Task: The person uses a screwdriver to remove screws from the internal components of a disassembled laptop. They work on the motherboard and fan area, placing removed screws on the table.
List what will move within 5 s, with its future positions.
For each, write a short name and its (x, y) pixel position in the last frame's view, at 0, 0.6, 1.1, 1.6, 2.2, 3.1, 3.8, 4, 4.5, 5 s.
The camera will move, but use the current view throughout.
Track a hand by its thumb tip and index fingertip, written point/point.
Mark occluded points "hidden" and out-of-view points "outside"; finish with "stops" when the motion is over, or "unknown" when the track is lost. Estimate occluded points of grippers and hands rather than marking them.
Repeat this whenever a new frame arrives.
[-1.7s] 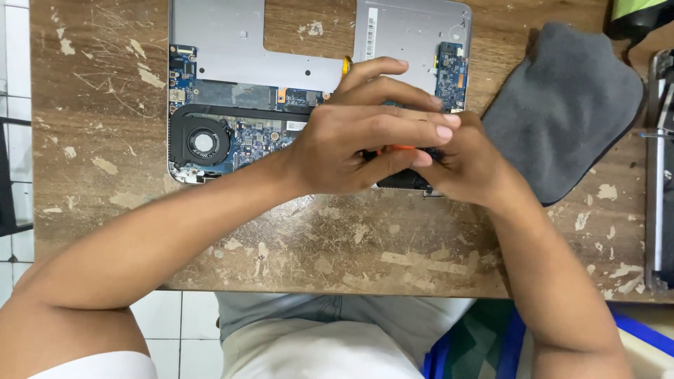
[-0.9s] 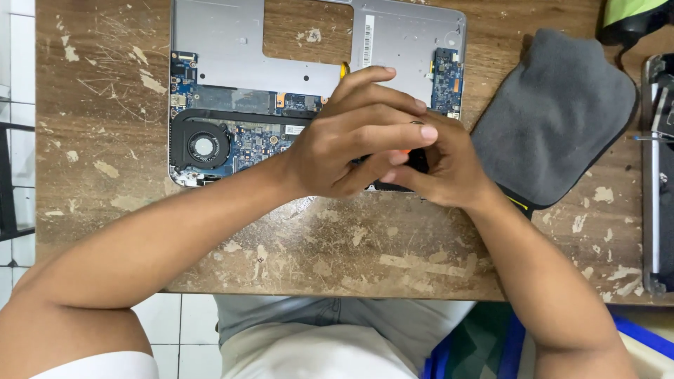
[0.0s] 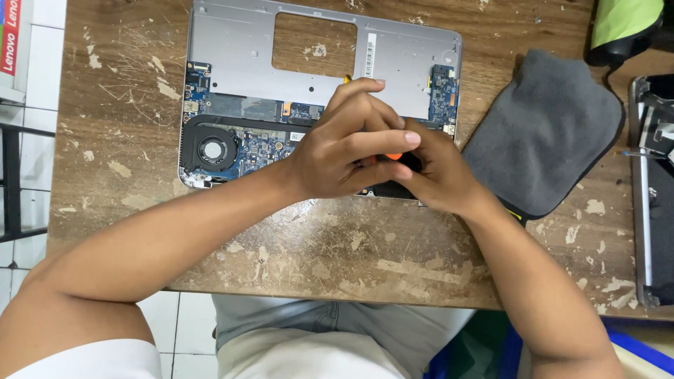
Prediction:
orange and black screwdriver: (393, 157) (403, 157) (393, 156) (385, 149) (397, 151) (388, 149) (388, 148) (397, 140) (399, 139) (387, 150)
left hand: (405, 173)/(410, 144) (398, 162)/(411, 149) (405, 170)/(409, 134) (409, 170)/(395, 137) (415, 172)/(408, 140) (416, 178)/(406, 146) (417, 174)/(389, 150) (410, 156)/(412, 140) (417, 157)/(409, 142) (418, 176)/(428, 143)
right hand: (392, 167)/(394, 156) (378, 178)/(381, 166) (383, 162)/(395, 158) (382, 164)/(388, 158) (384, 167)/(381, 157) (383, 164)/(371, 150) (383, 164)/(373, 145) (387, 162)/(374, 158) (375, 166)/(373, 160) (376, 176)/(367, 155)

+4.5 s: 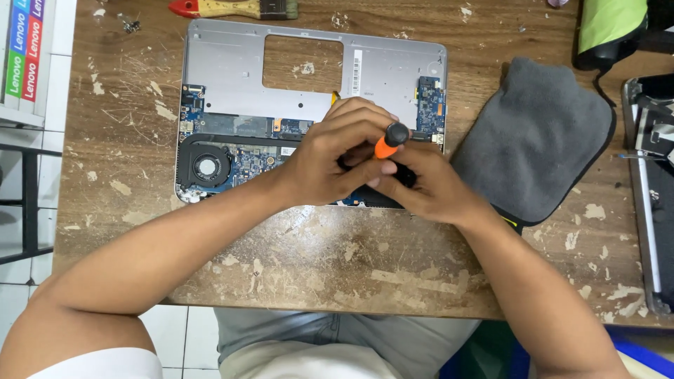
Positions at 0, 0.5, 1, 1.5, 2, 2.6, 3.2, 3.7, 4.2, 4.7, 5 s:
orange and black screwdriver: (383, 151) (373, 162) (381, 160) (383, 158) (384, 152) (396, 146) (384, 152) (377, 153) (379, 154) (382, 144) (383, 151)
left hand: (400, 168)/(393, 153) (402, 186)/(411, 153) (404, 186)/(383, 163) (401, 183)/(379, 156) (400, 182)/(383, 151) (388, 164)/(410, 139) (402, 173)/(389, 147) (402, 176)/(388, 156) (401, 176)/(373, 154) (396, 163)/(381, 141) (396, 167)/(393, 149)
right hand: (362, 177)/(360, 172) (365, 187)/(356, 166) (367, 178)/(371, 169) (371, 174)/(367, 169) (374, 171)/(364, 168) (373, 168)/(367, 174) (369, 169)/(371, 161) (376, 169)/(375, 155) (372, 167)/(375, 159) (368, 162)/(369, 163) (367, 175)/(364, 157)

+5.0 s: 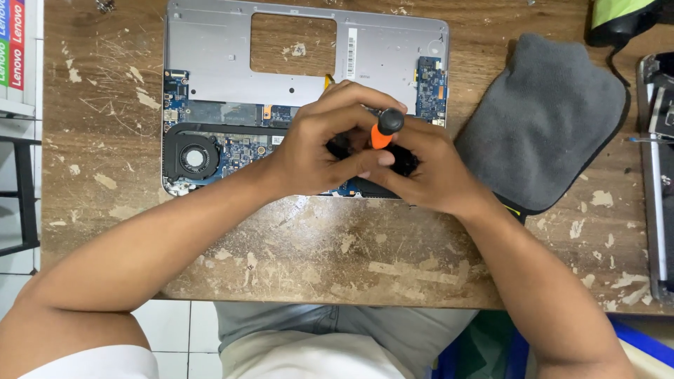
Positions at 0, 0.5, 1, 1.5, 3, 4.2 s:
orange and black screwdriver: (379, 139) (370, 143) (368, 141) (381, 136) (374, 141) (431, 91)
left hand: (393, 156)/(390, 137) (394, 171)/(379, 144) (387, 169)/(382, 137) (380, 157)/(399, 126) (387, 173)/(391, 132) (383, 129)/(392, 101)
right hand: (363, 164)/(360, 145) (373, 160)/(367, 143) (367, 160)/(360, 151) (373, 161)/(351, 143) (368, 162)/(357, 147) (400, 120)/(404, 101)

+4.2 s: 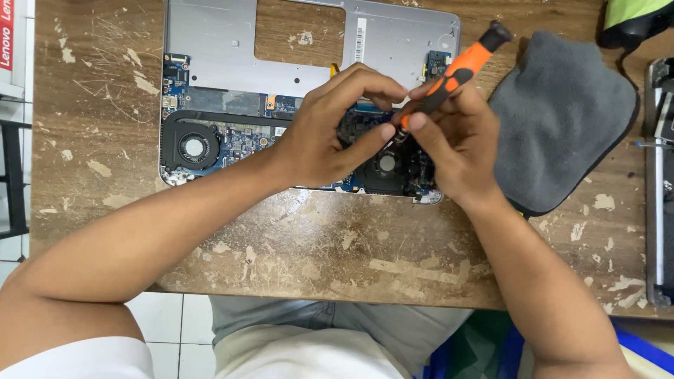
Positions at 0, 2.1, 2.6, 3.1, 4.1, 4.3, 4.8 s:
orange and black screwdriver: (444, 87) (423, 121) (426, 118) (445, 108) (429, 128) (432, 130) (438, 169)
right hand: (411, 116)/(416, 97) (386, 142)/(395, 128) (393, 137)/(401, 122) (409, 132)/(417, 129) (410, 152)/(411, 147) (412, 153)/(417, 150) (412, 190)/(410, 170)

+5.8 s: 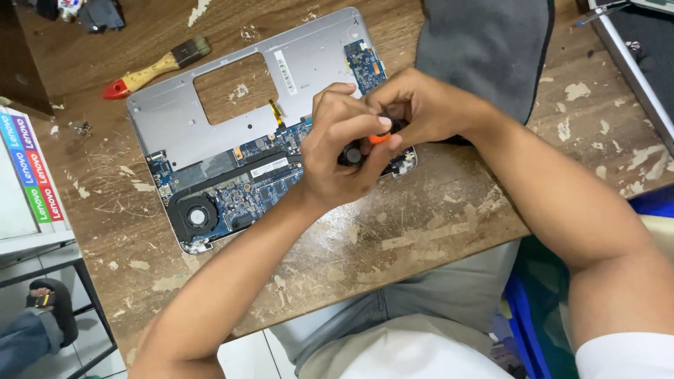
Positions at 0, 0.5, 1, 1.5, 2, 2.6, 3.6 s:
orange and black screwdriver: (380, 137) (385, 158) (389, 147) (386, 150) (384, 147) (377, 143) (383, 145)
left hand: (395, 137)/(384, 125) (407, 152)/(396, 150) (391, 154)/(398, 145) (396, 156)/(389, 148) (394, 155)/(387, 145) (389, 160)/(379, 132) (383, 147)/(387, 128)
right hand: (380, 160)/(375, 145) (387, 163)/(393, 140) (391, 168)/(376, 155) (384, 166)/(383, 154) (380, 169)/(382, 149) (377, 161)/(365, 148) (388, 163)/(377, 158)

